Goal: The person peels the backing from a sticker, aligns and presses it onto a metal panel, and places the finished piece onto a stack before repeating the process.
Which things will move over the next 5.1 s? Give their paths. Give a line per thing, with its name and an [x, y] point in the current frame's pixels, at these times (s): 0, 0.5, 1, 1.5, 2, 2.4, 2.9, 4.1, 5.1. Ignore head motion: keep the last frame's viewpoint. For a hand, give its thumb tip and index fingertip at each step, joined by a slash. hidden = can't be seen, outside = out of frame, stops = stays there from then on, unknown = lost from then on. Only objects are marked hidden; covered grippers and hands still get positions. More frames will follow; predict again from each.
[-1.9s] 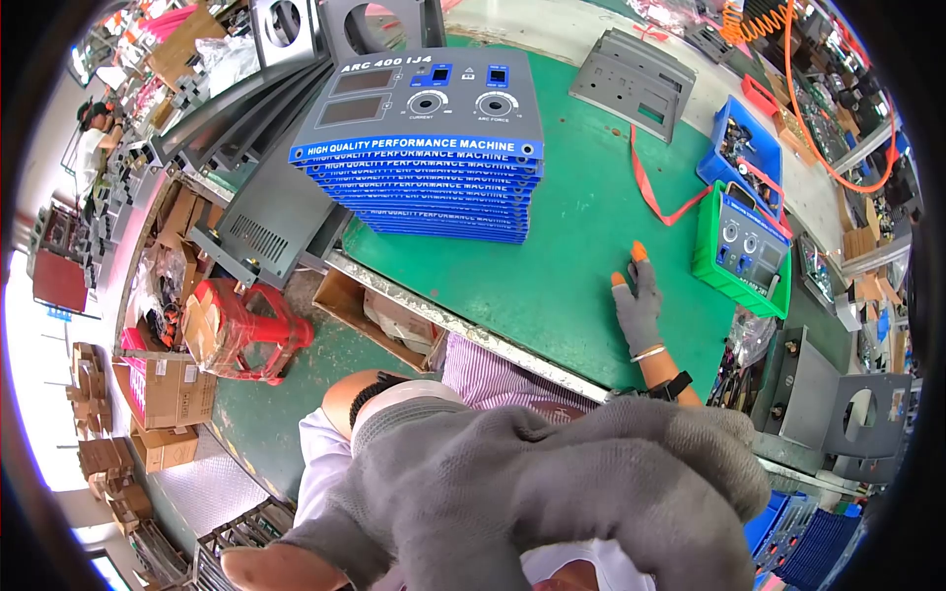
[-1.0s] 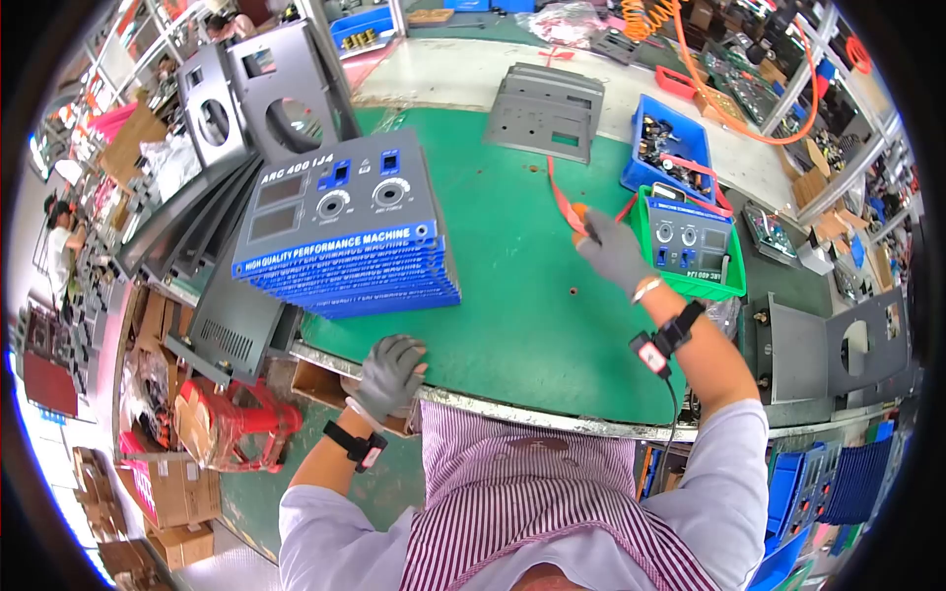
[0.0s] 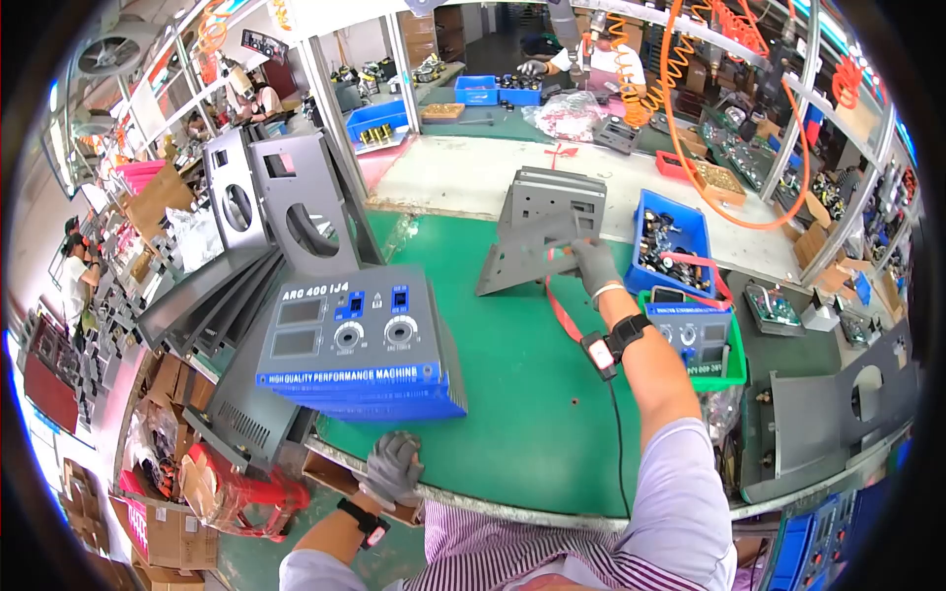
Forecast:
gray metal panel with cutouts: [532, 253] [657, 454] [579, 468] [587, 465] [588, 452] stops
gray and blue ARC 400 sticker: [692, 340] [692, 340] [692, 340] [685, 336] [699, 379] [579, 436] [545, 512] [533, 500] [531, 489]
white sticker backing sheet: hidden hidden hidden hidden hidden hidden [554, 519] [543, 506] [539, 494]
left hand: [417, 461]/[415, 447] [543, 477]/[562, 468] [534, 452]/[520, 430] [561, 511]/[557, 459] [600, 520]/[596, 471] [579, 530]/[579, 527] [600, 555]/[595, 545] [602, 551]/[591, 550] [599, 545]/[589, 549]
right hand: [575, 245]/[574, 243] [651, 480]/[661, 453] [623, 441]/[628, 408] [674, 346]/[683, 302] [759, 364]/[768, 339] [601, 501]/[612, 470] [599, 538]/[578, 548] [589, 534]/[573, 535] [592, 518]/[566, 538]

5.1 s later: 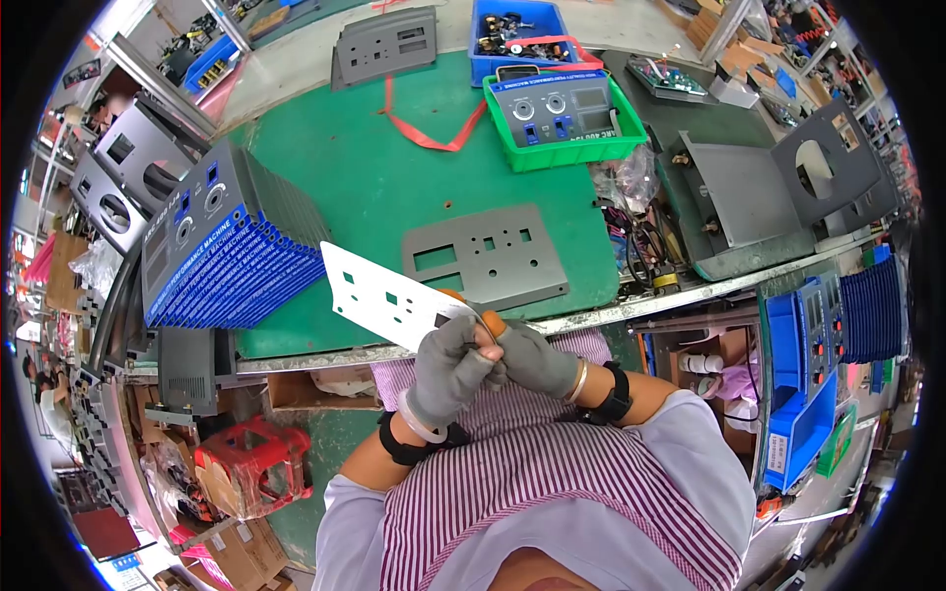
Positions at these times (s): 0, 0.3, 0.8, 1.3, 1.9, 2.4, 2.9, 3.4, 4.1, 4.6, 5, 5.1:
gray and blue ARC 400 sticker: [396, 301] [397, 299] [399, 299] [394, 303] [417, 289] [423, 315] [473, 281] [504, 229] [473, 213] [489, 211] stops
white sticker backing sheet: [396, 301] [397, 299] [399, 299] [394, 303] [420, 293] [399, 307] [394, 308] [339, 442] hidden hidden hidden hidden
left hand: [493, 346]/[488, 355] [491, 343]/[487, 355] [498, 344]/[486, 351] [496, 349]/[486, 355] [490, 356]/[475, 353] [427, 340]/[420, 347] [348, 368]/[347, 372] [311, 446]/[311, 446] [441, 374]/[425, 363] [476, 339]/[476, 343] stops
right hand: [477, 314]/[469, 352] [480, 311]/[467, 348] [478, 325]/[469, 347] [481, 325]/[463, 344] [476, 344]/[459, 316] [508, 296]/[498, 287] [563, 235]/[540, 233] [605, 218]/[575, 211] [559, 240]/[545, 221] [534, 280]/[537, 249] stops

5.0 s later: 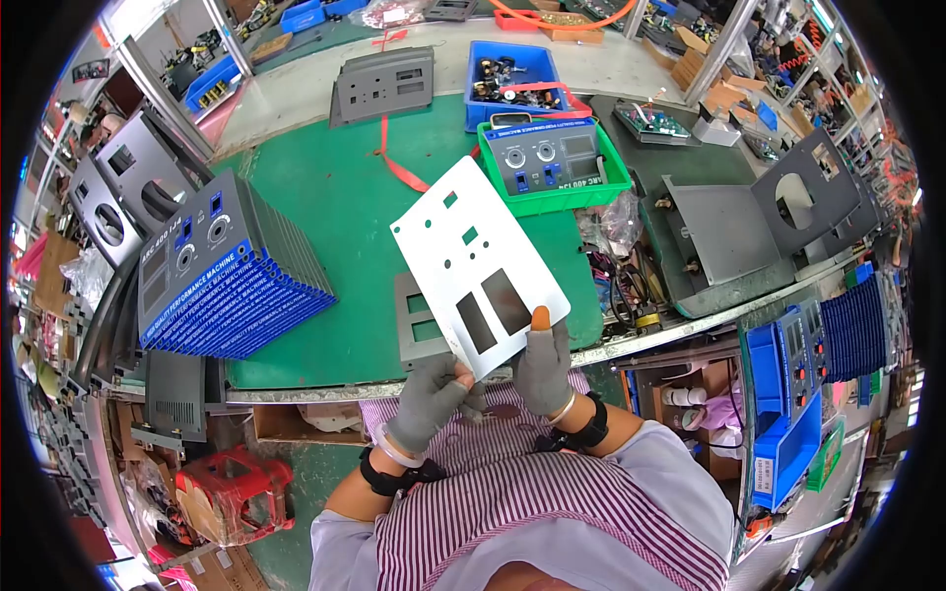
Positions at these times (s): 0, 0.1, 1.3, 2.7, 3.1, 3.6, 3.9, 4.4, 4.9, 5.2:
gray and blue ARC 400 sticker: [479, 264] [477, 262] [497, 284] [596, 332] [587, 340] [571, 315] [536, 295] [489, 349] [472, 303] [470, 307]
dark green conveyor pallet: [684, 174] [684, 174] [684, 174] [716, 200] [733, 184] [771, 194] stops
L-shaped gray machine chassis: [752, 219] [752, 219] [752, 219] [775, 227] [781, 223] [822, 213] stops
left hand: [466, 380]/[470, 384] [463, 378]/[467, 379] [343, 419]/[336, 420] [508, 396]/[489, 403] [497, 379]/[488, 377] [469, 347]/[465, 338] [431, 378]/[427, 374] [423, 404]/[410, 413] [403, 336]/[394, 347] [403, 334]/[397, 347]
right hand: [530, 324]/[525, 300] [530, 323]/[524, 297] [561, 295]/[541, 284] [676, 273]/[675, 268] [722, 265]/[717, 256] [686, 287]/[635, 294] [646, 304]/[621, 292] [577, 346]/[582, 347] [549, 307]/[554, 307] [545, 309]/[553, 311]

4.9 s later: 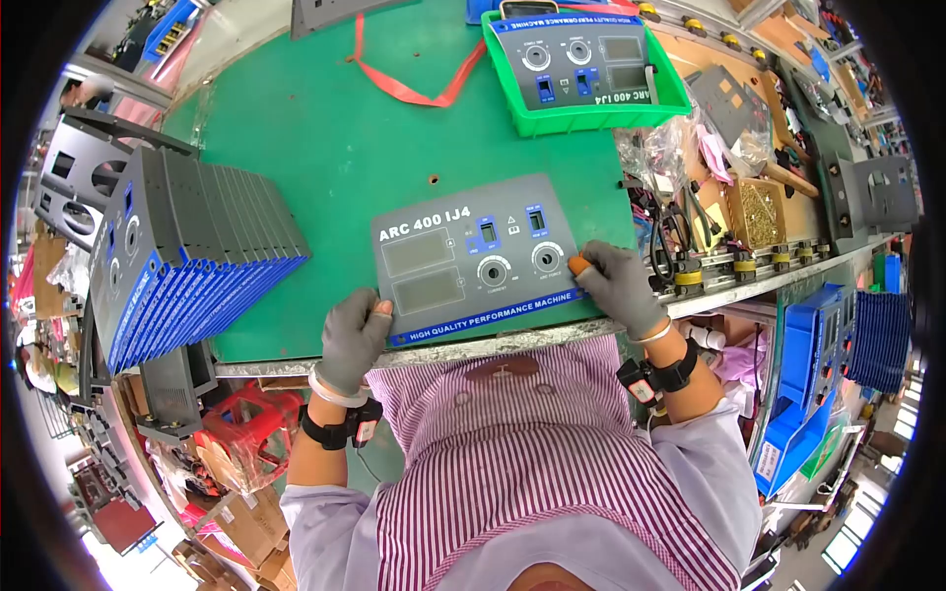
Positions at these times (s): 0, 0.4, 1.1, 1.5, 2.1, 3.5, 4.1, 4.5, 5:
gray metal panel with cutouts: hidden hidden hidden hidden hidden [474, 262] [118, 285] [113, 268] [118, 265]
gray and blue ARC 400 sticker: [476, 260] [473, 264] [474, 262] [474, 261] [475, 261] [472, 266] [109, 300] [110, 271] [118, 265]
left hand: [387, 305]/[378, 320] [388, 301]/[382, 316] [388, 298]/[381, 316] [389, 300]/[380, 316] [388, 301]/[381, 317] [379, 311]/[369, 309] [98, 446]/[79, 420] [96, 366]/[99, 343] [228, 402]/[214, 386]
right hand: [578, 267]/[584, 265] [572, 268]/[581, 269] [571, 270]/[579, 269] [571, 269]/[579, 268] [569, 270]/[579, 269] [575, 278]/[598, 256] [223, 359]/[203, 193] [129, 295]/[136, 227] [444, 93]/[448, 55]

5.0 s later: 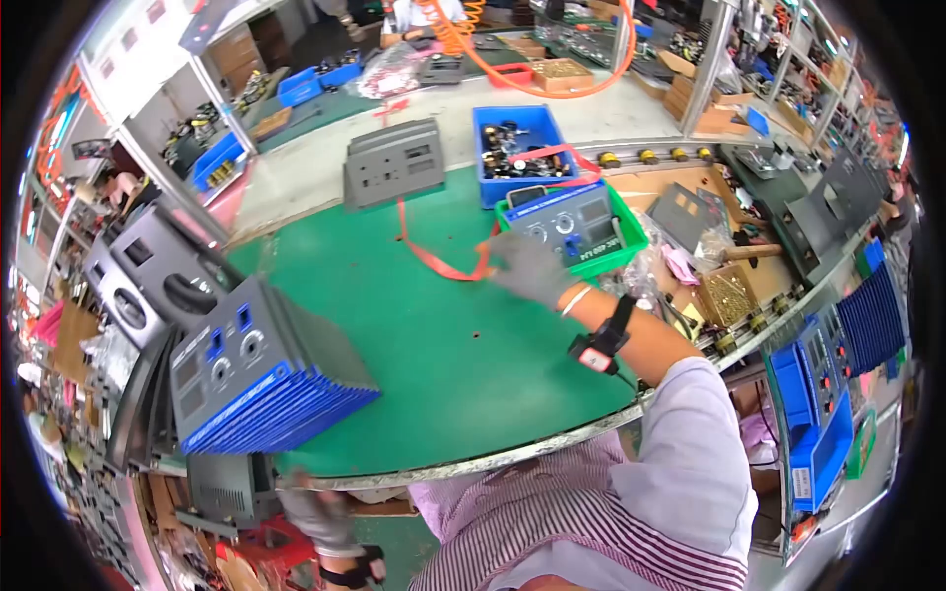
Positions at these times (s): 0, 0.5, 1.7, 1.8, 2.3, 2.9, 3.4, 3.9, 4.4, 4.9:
gray metal panel with cutouts: [395, 168] [395, 168] [386, 167] [386, 171] [385, 202] [501, 403] [510, 385] [434, 459] stops
gray and blue ARC 400 sticker: [569, 226] [569, 226] [569, 226] [569, 226] [569, 226] [569, 226] [576, 234] [558, 325] [454, 464] [457, 447]
left hand: [322, 489]/[306, 477] [405, 444]/[394, 441] [398, 453]/[389, 442] [397, 452]/[389, 441] [395, 451]/[387, 446] [479, 462]/[457, 436] [454, 417]/[435, 410] [562, 442]/[543, 417] [541, 466]/[538, 468] [541, 470]/[539, 474]
right hand: [486, 274]/[485, 247] [554, 249]/[547, 200] [390, 179]/[400, 145] [391, 195]/[398, 155] [401, 232]/[391, 183] [541, 416]/[521, 411] [571, 251]/[560, 200] [601, 273]/[597, 247] [528, 453]/[518, 461] [525, 453]/[505, 450]

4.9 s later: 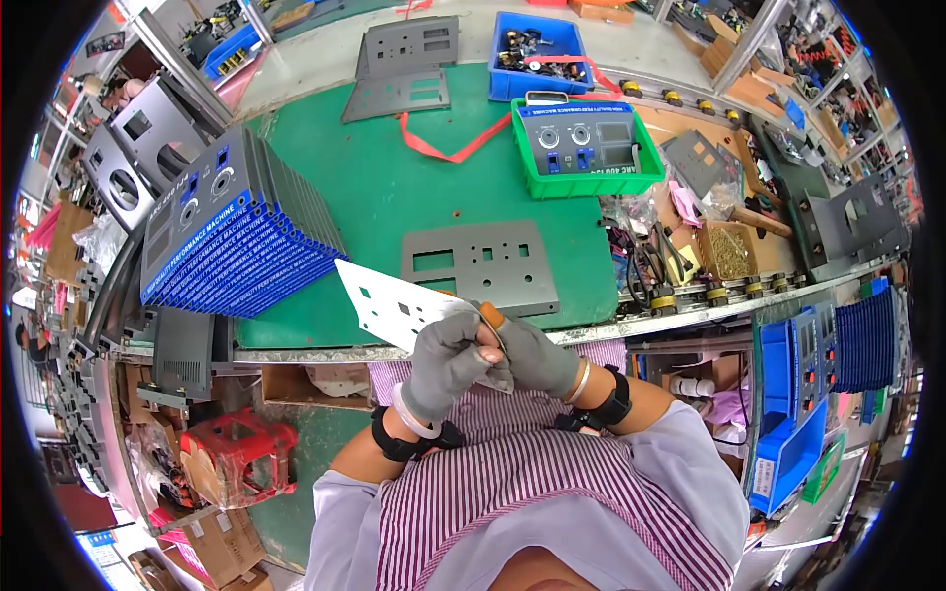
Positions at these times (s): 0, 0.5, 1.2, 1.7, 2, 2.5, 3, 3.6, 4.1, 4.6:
gray and blue ARC 400 sticker: [406, 307] [409, 297] [461, 311] [506, 233] [494, 236] [466, 233] [468, 247] [462, 248] [457, 250] [450, 249]
white sticker backing sheet: [406, 307] [409, 297] [400, 346] [323, 441] [317, 387] hidden hidden hidden hidden hidden
left hand: [493, 348]/[490, 354] [479, 348]/[472, 349] [348, 390]/[351, 390] [313, 459]/[310, 457] [305, 388]/[300, 392] [445, 366]/[428, 355] [443, 368]/[445, 371] [444, 376]/[429, 362] [434, 372]/[436, 373] [403, 357]/[410, 363]
right hand: [481, 332]/[461, 328] [474, 349]/[463, 307] [543, 260]/[530, 257] [599, 228]/[576, 220] [575, 245]/[554, 238] [525, 297]/[530, 261] [530, 306]/[526, 276] [515, 305]/[510, 278] [502, 320]/[500, 285] [502, 314]/[502, 276]

